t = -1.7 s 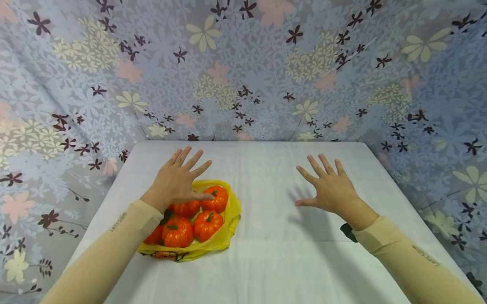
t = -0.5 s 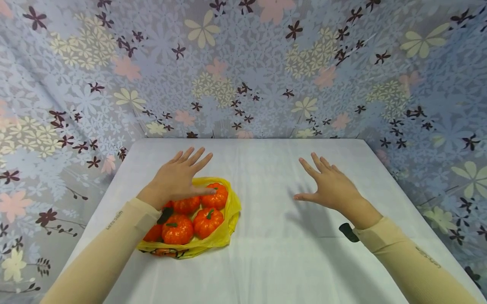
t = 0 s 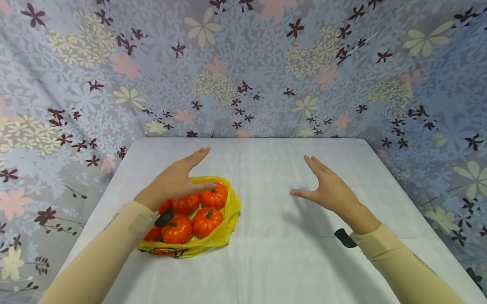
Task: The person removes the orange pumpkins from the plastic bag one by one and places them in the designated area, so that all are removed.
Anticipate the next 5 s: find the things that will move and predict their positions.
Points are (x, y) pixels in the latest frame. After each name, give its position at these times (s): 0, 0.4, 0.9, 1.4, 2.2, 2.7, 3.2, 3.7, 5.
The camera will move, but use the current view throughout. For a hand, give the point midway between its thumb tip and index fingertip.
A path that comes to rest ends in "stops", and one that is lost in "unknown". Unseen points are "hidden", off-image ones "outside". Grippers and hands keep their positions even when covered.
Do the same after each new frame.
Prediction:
small orange pumpkin: (208, 222) (208, 222) (208, 222) (208, 222) (208, 222) (208, 222) (208, 222) (220, 221) (220, 221)
small orange pumpkin: (214, 195) (214, 195) (214, 195) (214, 195) (214, 195) (214, 195) (214, 195) (225, 194) (226, 194)
small orange pumpkin: (177, 230) (177, 230) (177, 230) (177, 230) (177, 230) (177, 230) (177, 230) (190, 229) (190, 228)
small orange pumpkin: (186, 201) (186, 201) (186, 201) (186, 201) (186, 201) (186, 201) (186, 201) (197, 199) (197, 199)
small orange pumpkin: (151, 232) (151, 232) (151, 232) (151, 232) (151, 232) (151, 232) (151, 232) (162, 227) (161, 226)
left hand: (220, 167) (218, 171) (208, 173) (186, 178) (161, 192) (162, 195) (161, 193) (173, 190) unknown
right hand: (304, 174) (301, 175) (297, 179) (289, 182) (277, 193) (264, 197) (254, 199) (245, 201) (228, 217)

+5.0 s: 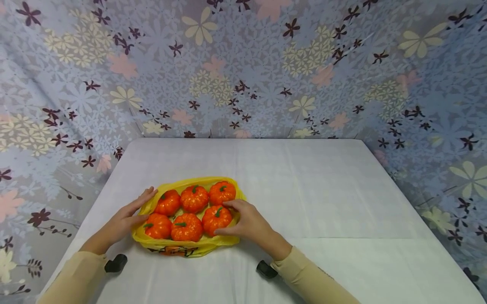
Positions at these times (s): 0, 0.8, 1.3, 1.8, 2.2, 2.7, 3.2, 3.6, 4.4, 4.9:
small orange pumpkin: (217, 221) (217, 220) (222, 205) (236, 197) (255, 190) (277, 184) (304, 181) (317, 181) (332, 185) (327, 187)
right hand: (225, 218) (225, 218) (230, 205) (245, 196) (263, 189) (284, 185) (311, 180) (325, 179) (339, 184) (336, 184)

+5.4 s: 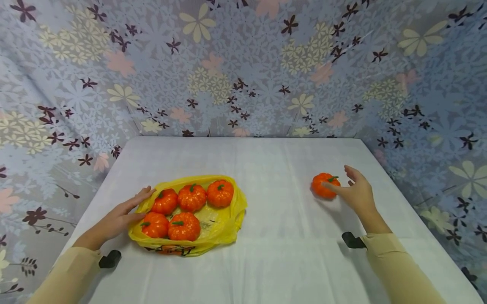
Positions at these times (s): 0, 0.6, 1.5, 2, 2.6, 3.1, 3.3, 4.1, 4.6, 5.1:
small orange pumpkin: (220, 193) (220, 193) (220, 193) (220, 193) (220, 193) (220, 193) (220, 193) (220, 194) (219, 191) (225, 183)
right hand: (340, 172) (330, 165) (285, 169) (265, 177) (244, 186) (230, 190) (229, 190) (227, 193) (227, 190) (232, 183)

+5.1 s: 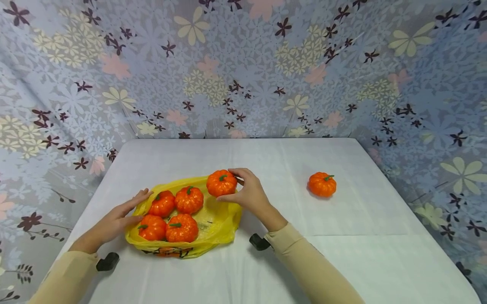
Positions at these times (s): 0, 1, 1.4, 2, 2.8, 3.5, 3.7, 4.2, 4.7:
small orange pumpkin: (221, 184) (257, 175) (273, 177) (288, 182) (291, 183) stops
right hand: (229, 183) (264, 174) (280, 176) (296, 181) (299, 181) (288, 174) (287, 173) (269, 175) (249, 186)

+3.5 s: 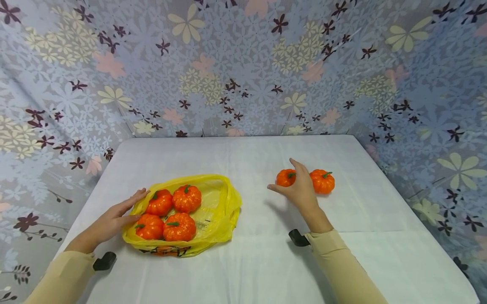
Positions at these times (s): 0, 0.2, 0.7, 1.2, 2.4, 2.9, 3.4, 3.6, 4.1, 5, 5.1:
small orange pumpkin: (180, 228) (180, 228) (180, 228) (180, 228) (180, 228) (180, 228) (179, 229) (179, 230) (180, 229) (195, 198) (199, 195)
right hand: (286, 172) (284, 171) (267, 173) (247, 185) (202, 217) (189, 227) (187, 227) (187, 228) (187, 227) (204, 198) (208, 194)

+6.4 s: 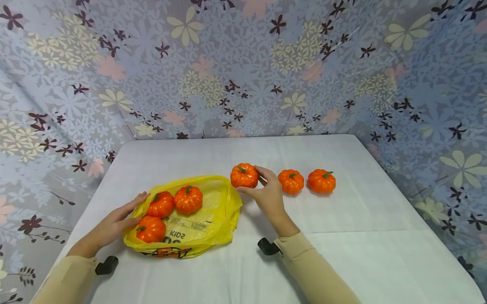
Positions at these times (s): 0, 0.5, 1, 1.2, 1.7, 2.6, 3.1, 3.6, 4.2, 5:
small orange pumpkin: (244, 177) (256, 184) stops
right hand: (252, 176) (262, 182) (264, 182) (264, 181) (241, 183) (206, 199) (202, 199) (199, 199) stops

